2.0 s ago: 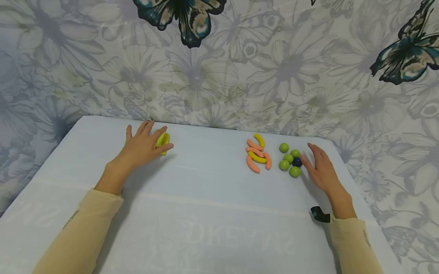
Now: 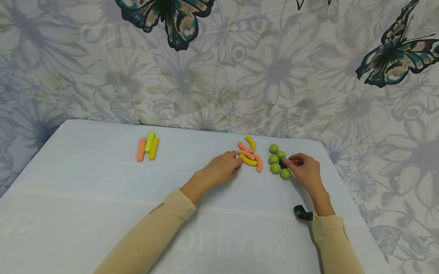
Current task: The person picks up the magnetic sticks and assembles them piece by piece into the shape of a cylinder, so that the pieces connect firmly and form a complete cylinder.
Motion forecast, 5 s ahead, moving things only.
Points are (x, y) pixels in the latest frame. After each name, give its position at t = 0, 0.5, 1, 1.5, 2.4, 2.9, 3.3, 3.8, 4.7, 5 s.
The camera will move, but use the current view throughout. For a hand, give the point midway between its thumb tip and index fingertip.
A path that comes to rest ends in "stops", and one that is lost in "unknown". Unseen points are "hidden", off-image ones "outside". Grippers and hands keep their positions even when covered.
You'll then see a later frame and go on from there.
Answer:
pink curved magnetic stick: (233, 165) (228, 164) (206, 154) (196, 150) (198, 150) (199, 149) (197, 148) (192, 149) stops
dark blue magnetic ball: (283, 164) (284, 162) (284, 155) (237, 147) (209, 151) (210, 149) (206, 146) (202, 142) stops
green magnetic ball: (274, 148) (274, 148) (274, 148) (274, 148) (274, 148) (274, 148) (274, 148) (270, 146) (264, 141) (238, 144)
left hand: (231, 172) (224, 163) (203, 155) (190, 151) (192, 152) (195, 150) (193, 149) (191, 145) stops
right hand: (281, 160) (280, 160) (276, 154) (230, 147) (203, 149) (204, 148) (218, 142) (258, 136) (258, 138) (232, 141)

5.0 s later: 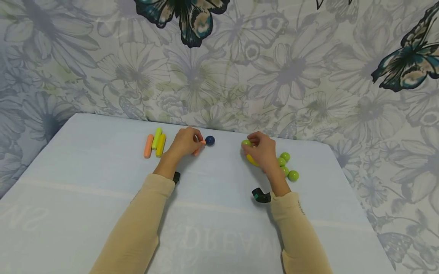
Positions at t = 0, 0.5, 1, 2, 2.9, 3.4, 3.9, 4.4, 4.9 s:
green magnetic ball: (246, 144) (219, 156) (211, 158) (207, 160) stops
yellow curved magnetic stick: (252, 160) (252, 160) (252, 160) hidden (253, 163) (251, 162) (237, 163) (219, 163) (218, 164)
right hand: (240, 141) (213, 154) (204, 158) (220, 149) (243, 159) (242, 162) (227, 163) (209, 164) (207, 166)

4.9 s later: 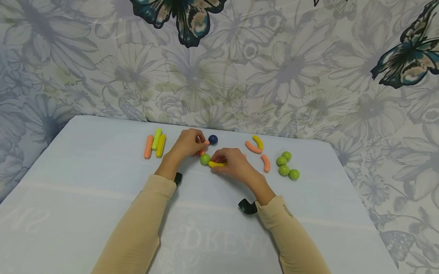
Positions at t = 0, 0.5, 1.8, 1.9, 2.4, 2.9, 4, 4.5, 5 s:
yellow curved magnetic stick: (259, 142) (259, 142) (258, 141) (258, 141) (257, 141) (258, 140) (226, 145) stops
right hand: (207, 166) (224, 163) (255, 143) (255, 143) (255, 145) (257, 144) (226, 148) (230, 145) (267, 138)

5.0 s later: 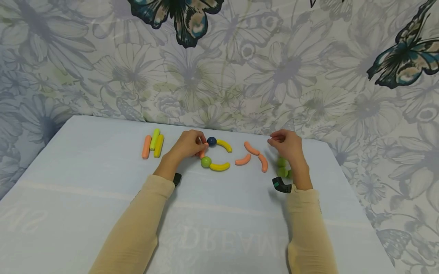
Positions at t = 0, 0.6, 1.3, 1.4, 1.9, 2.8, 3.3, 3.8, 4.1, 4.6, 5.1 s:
green magnetic ball: (285, 156) (285, 156) (286, 156) (285, 153) (252, 146) (232, 154) stops
right hand: (265, 138) (279, 151) (280, 152) (278, 149) (244, 145) (224, 152) (221, 148) (218, 156) (219, 162) stops

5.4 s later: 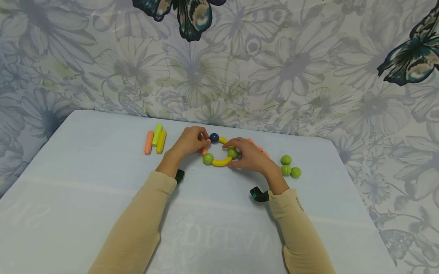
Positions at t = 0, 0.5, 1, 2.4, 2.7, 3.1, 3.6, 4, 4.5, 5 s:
dark blue magnetic ball: (214, 138) (217, 141) (218, 142) stops
yellow curved magnetic stick: (222, 163) (214, 166) (214, 168) stops
yellow curved magnetic stick: (225, 142) (226, 147) stops
green magnetic ball: (233, 153) (229, 162) (228, 163) (227, 166) stops
pink straight magnetic stick: (149, 142) (149, 142) (149, 142) (148, 143) (146, 136) (179, 125) (213, 130) (218, 132) (222, 134) (224, 134)
left hand: (203, 142) (204, 142) (206, 142) (143, 138) (143, 129) (172, 119) (205, 126) (210, 130) (213, 136) (212, 137)

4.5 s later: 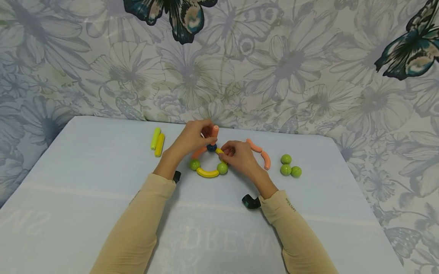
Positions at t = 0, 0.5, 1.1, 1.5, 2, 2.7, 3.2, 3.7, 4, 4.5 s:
lime straight magnetic stick: (156, 139) (156, 139) (156, 139) (156, 139) (154, 137) (202, 138) (225, 155) stops
left hand: (210, 138) (210, 138) (167, 125) (149, 130) (150, 132) (195, 135) (217, 152) (217, 157) (209, 152) (166, 138)

